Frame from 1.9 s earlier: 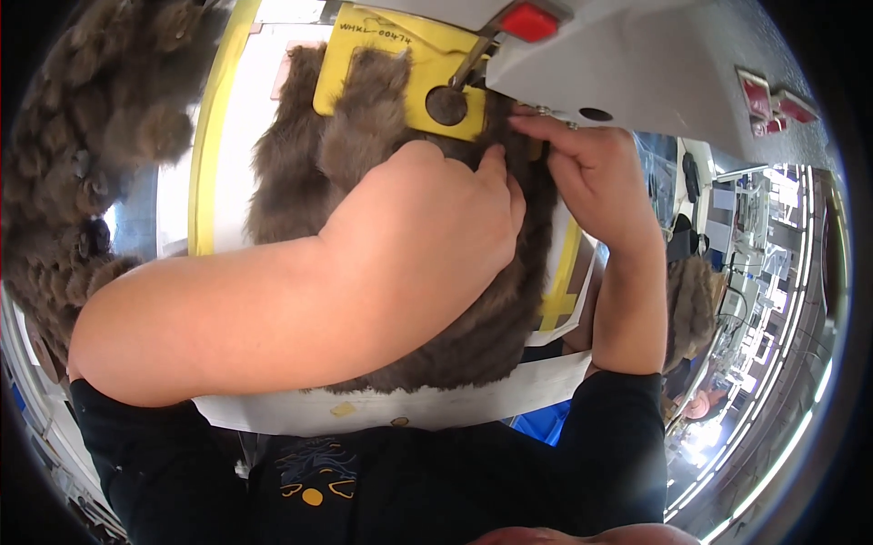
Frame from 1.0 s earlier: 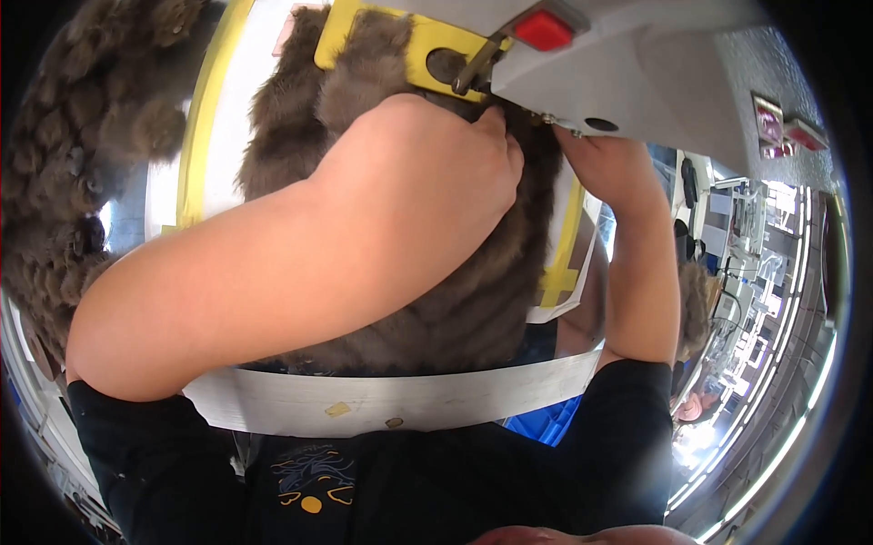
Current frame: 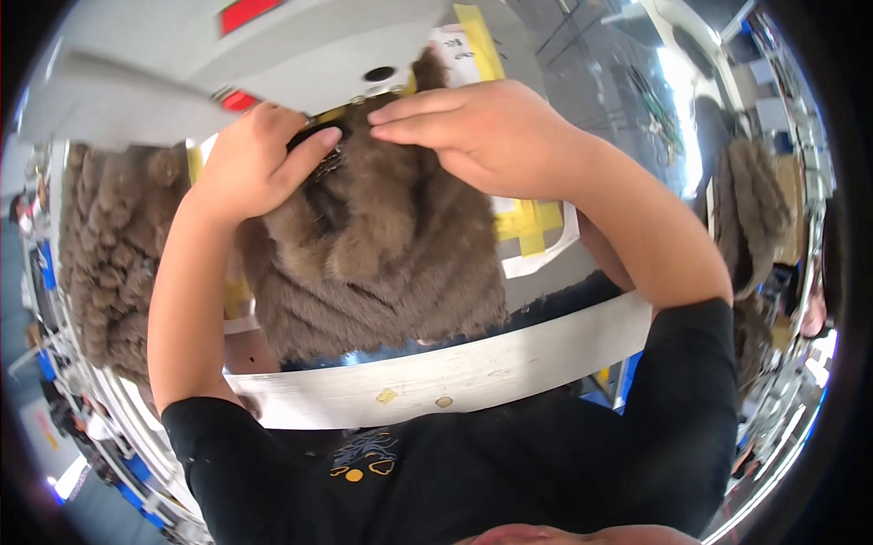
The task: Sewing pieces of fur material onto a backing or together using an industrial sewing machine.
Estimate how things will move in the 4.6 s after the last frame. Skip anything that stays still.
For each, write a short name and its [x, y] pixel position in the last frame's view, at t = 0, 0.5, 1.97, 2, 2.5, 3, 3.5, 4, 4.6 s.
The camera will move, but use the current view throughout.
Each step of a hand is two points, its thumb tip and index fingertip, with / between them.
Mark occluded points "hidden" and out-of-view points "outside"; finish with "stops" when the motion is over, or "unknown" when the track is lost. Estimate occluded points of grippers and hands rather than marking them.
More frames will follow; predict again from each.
brown fur bag panel with handle: [379, 245] [368, 233] [397, 263] [398, 261] [388, 254] [406, 237] [481, 232] [488, 337] [509, 371]
left hand: [317, 145]/[301, 128] [302, 125]/[318, 98] [335, 159]/[366, 123] [338, 162]/[367, 126] [334, 184]/[343, 151] [386, 293]/[363, 281] [464, 276]/[457, 254] [418, 268]/[375, 238] [446, 320]/[447, 303]
right hand: [449, 135]/[390, 125] [435, 144]/[387, 140] [446, 178]/[432, 176] [446, 177]/[434, 176] [442, 178]/[427, 182] [474, 156]/[436, 141] [582, 134]/[581, 90] [603, 260]/[594, 231] [641, 316]/[620, 267]

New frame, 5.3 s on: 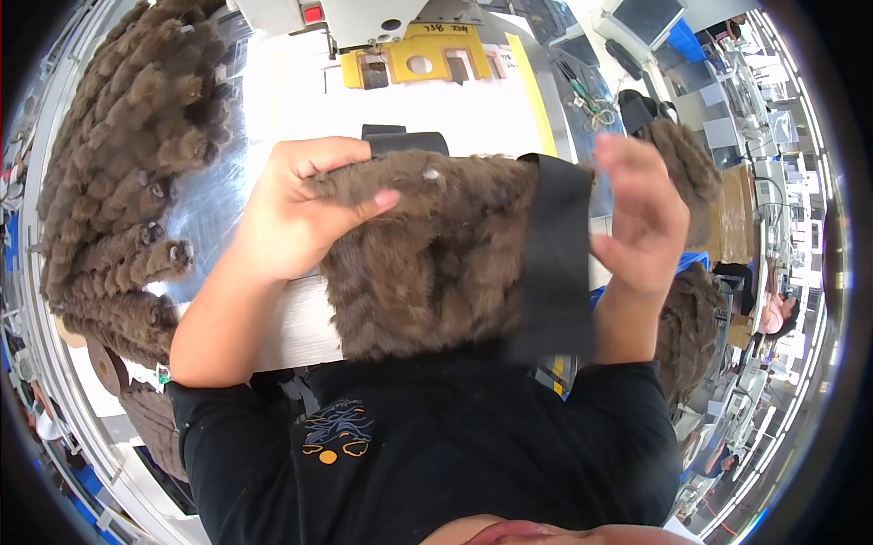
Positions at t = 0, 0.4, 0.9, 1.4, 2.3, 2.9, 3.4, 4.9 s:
brown fur bag panel with handle: [443, 256] [463, 246] [485, 255] [545, 219] [693, 333] [672, 329] [713, 340] [713, 340]
brown fur bag panel with black flaps: [150, 425] [150, 425] [150, 425] [150, 425] [150, 425] [150, 425] [150, 425] [163, 444]
left hand: [390, 203]/[395, 168] [385, 232]/[379, 207] [353, 344]/[343, 329] [277, 188]/[268, 159] [346, 149]/[340, 159] [359, 156]/[356, 161] [389, 210]/[383, 187] [178, 392]/[146, 394]
right hand: [586, 246]/[602, 170] [546, 233]/[555, 190] [595, 313]/[596, 296] [625, 204]/[645, 176] [745, 352]/[746, 346] [712, 347]/[720, 347] [635, 234]/[644, 218] [554, 180]/[550, 162]

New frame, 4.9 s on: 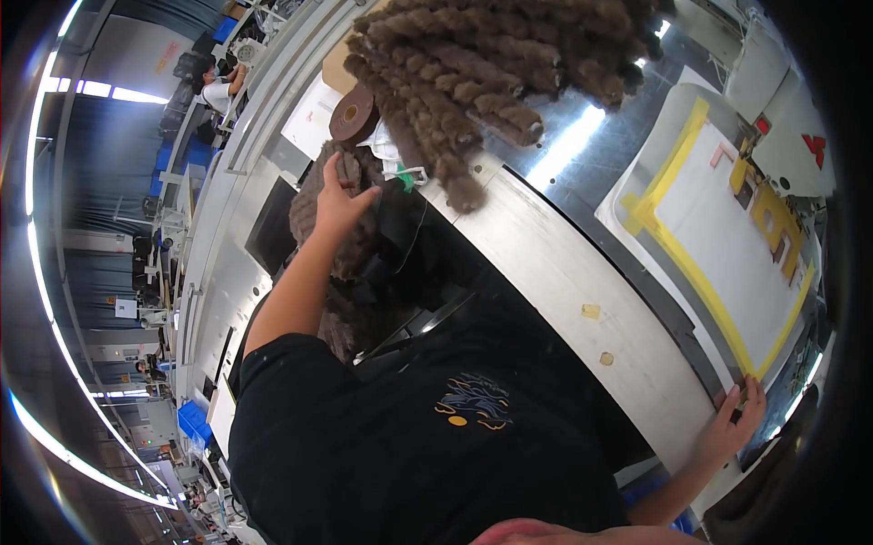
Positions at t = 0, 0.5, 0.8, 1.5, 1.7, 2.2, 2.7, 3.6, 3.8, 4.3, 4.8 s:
brown fur bag panel with black flaps: [327, 204] [329, 195] [331, 186] [285, 175] [346, 93] [781, 354] [750, 368] [691, 366] [702, 369] [702, 352] [748, 322]
left hand: [381, 195]/[353, 167] [361, 210]/[343, 215] [358, 212]/[347, 210] [239, 149]/[253, 145] [274, 90]/[310, 59] [711, 237]/[746, 221] [689, 289]/[727, 130] [675, 258]/[685, 252] [712, 238]/[718, 229] [696, 152]/[688, 155] [702, 119]/[697, 111]

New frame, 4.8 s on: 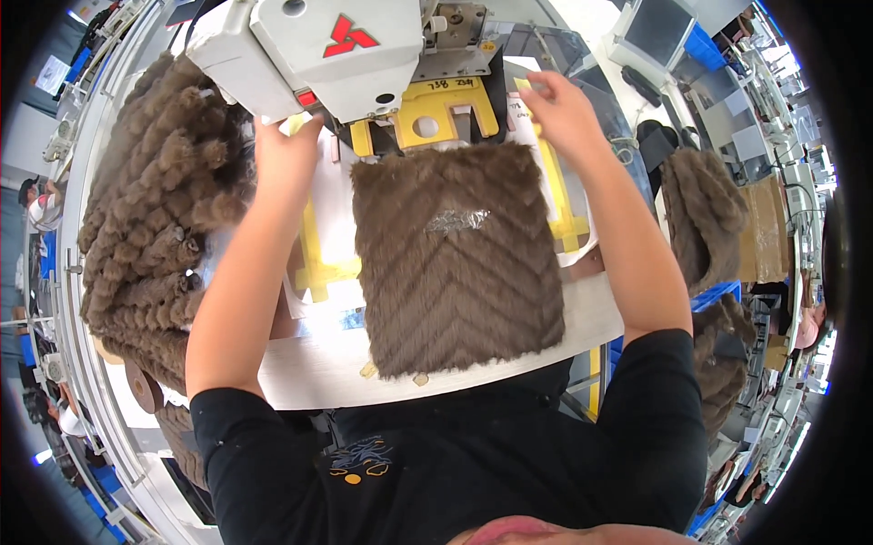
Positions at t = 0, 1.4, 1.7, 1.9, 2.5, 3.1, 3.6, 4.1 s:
brown fur bag panel with black flaps: [458, 259] [458, 250] [471, 267] [466, 261] [469, 258] [456, 266] [456, 239] [450, 231]
left hand: [313, 125]/[310, 120] [366, 199]/[362, 175] [383, 215]/[381, 192] [375, 214]/[375, 189] [376, 213]/[379, 194] [360, 218]/[363, 203] [358, 191]/[352, 168] [354, 173]/[353, 157]
right hand: [522, 93]/[529, 82] [522, 165]/[524, 157] [540, 189]/[541, 181] [533, 178]/[533, 172] [531, 191]/[520, 164] [523, 208]/[507, 176] [521, 162]/[510, 140] [516, 151]/[514, 130]

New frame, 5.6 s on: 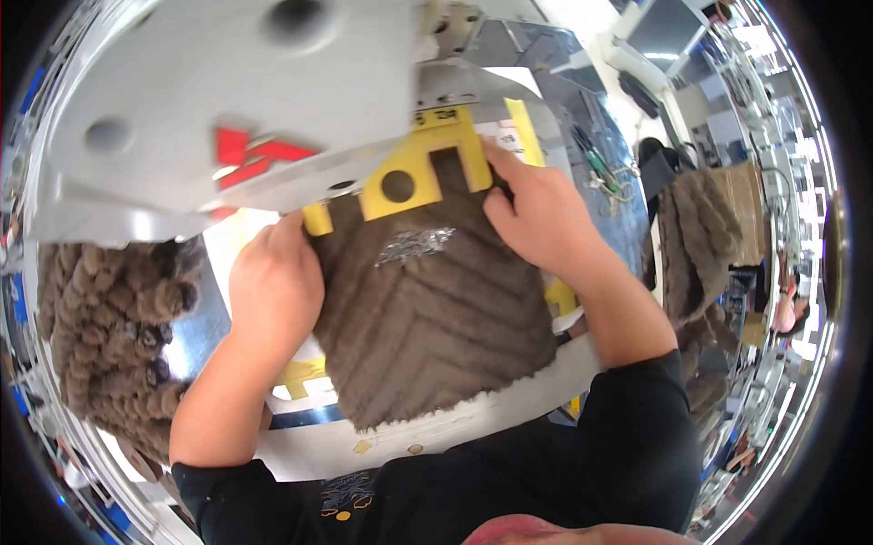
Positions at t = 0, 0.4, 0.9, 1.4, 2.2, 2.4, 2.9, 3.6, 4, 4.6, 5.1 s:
brown fur bag panel with black flaps: [426, 297] [433, 296] [432, 293] [425, 292] [442, 308] stops
brown fur handle strip: [136, 413] [136, 413] [136, 413] [136, 413] [136, 432] [134, 411] [304, 412] [433, 357] [466, 489] [397, 529] [468, 516]
left hand: [298, 242]/[301, 215] [286, 243]/[290, 215] [297, 224]/[299, 198] [295, 218]/[296, 195] [160, 393]/[156, 371] [153, 396]/[151, 384] [420, 314]/[422, 287] [349, 346]/[372, 285] [386, 513]/[348, 395] [299, 489]/[240, 340] [427, 370]/[410, 378]
right hand: [501, 191]/[490, 143] [496, 198]/[488, 166] [504, 184]/[489, 160] [505, 176]/[488, 149] [495, 170]/[486, 134] [494, 170]/[487, 132] [502, 300]/[490, 279] [502, 301]/[500, 274] [515, 352]/[503, 306] [450, 426]/[442, 376] [441, 445]/[423, 374]

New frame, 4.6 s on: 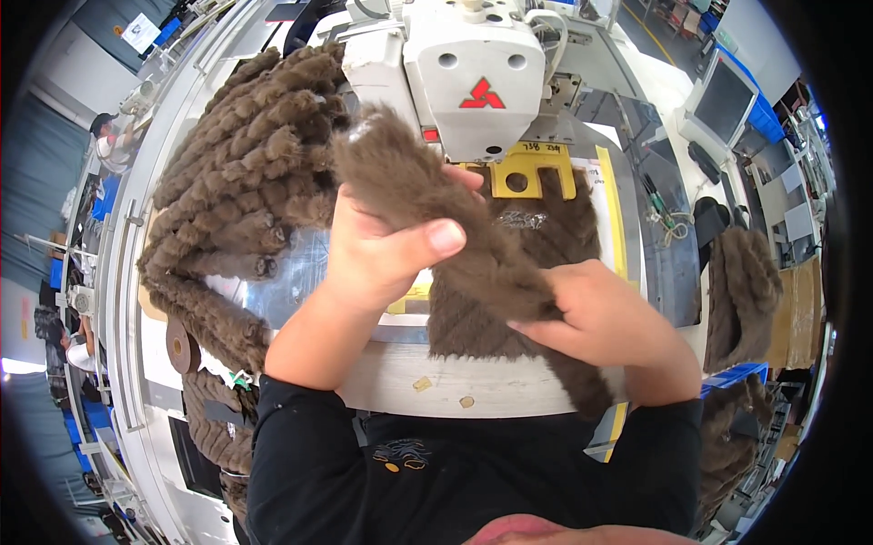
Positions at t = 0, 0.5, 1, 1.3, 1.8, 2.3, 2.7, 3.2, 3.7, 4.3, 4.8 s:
brown fur handle strip: [498, 272] [528, 326] [546, 316] [504, 308] [484, 305] [492, 305] [494, 291] [494, 284] [494, 289] [506, 273] [504, 274]
left hand: [447, 235]/[447, 164] [515, 283]/[508, 267] [540, 292]/[537, 259] [534, 241]/[545, 194] [457, 253]/[500, 220] [473, 224]/[485, 195] [471, 219]/[489, 189] [477, 210]/[482, 193] [466, 208]/[474, 191] [471, 217]/[480, 199] [467, 217]/[477, 201]
right hand: [519, 335]/[522, 301] [516, 320]/[523, 239] [546, 257]/[559, 237] [556, 174]/[554, 185] [499, 183]/[502, 180] [489, 179]/[509, 170] [489, 175]/[501, 164] [482, 169]/[497, 165] [499, 176]/[496, 160] [517, 213]/[502, 202] [511, 206]/[495, 190]

